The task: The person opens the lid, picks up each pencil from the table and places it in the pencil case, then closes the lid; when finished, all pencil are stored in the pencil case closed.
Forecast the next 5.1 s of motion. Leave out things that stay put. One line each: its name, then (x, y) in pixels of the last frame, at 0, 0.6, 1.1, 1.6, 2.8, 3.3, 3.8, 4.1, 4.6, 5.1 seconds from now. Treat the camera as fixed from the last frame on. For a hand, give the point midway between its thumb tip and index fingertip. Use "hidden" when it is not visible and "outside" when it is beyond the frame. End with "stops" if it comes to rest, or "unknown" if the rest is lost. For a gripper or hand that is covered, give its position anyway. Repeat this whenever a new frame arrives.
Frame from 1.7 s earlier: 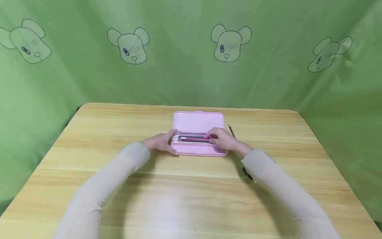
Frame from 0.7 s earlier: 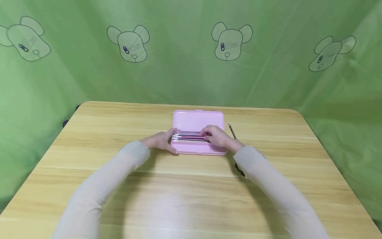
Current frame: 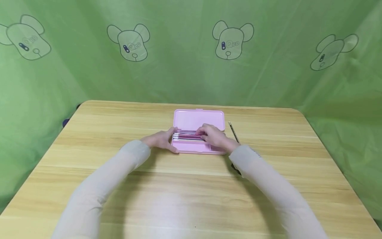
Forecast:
dark striped pencil: (238, 141) (238, 141) (238, 141) (238, 141) (238, 141) (238, 141) (241, 144) (244, 139) (229, 131) (205, 133)
right hand: (208, 135) (209, 136) (209, 136) (209, 137) (236, 132) (245, 137) (247, 140) (250, 135) (237, 130) (216, 132)

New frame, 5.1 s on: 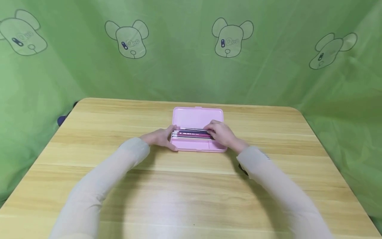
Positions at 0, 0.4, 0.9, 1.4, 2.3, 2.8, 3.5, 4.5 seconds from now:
right hand: (215, 130) (210, 129) (208, 130) (211, 129) (232, 120) (230, 119) (232, 116) (236, 118)

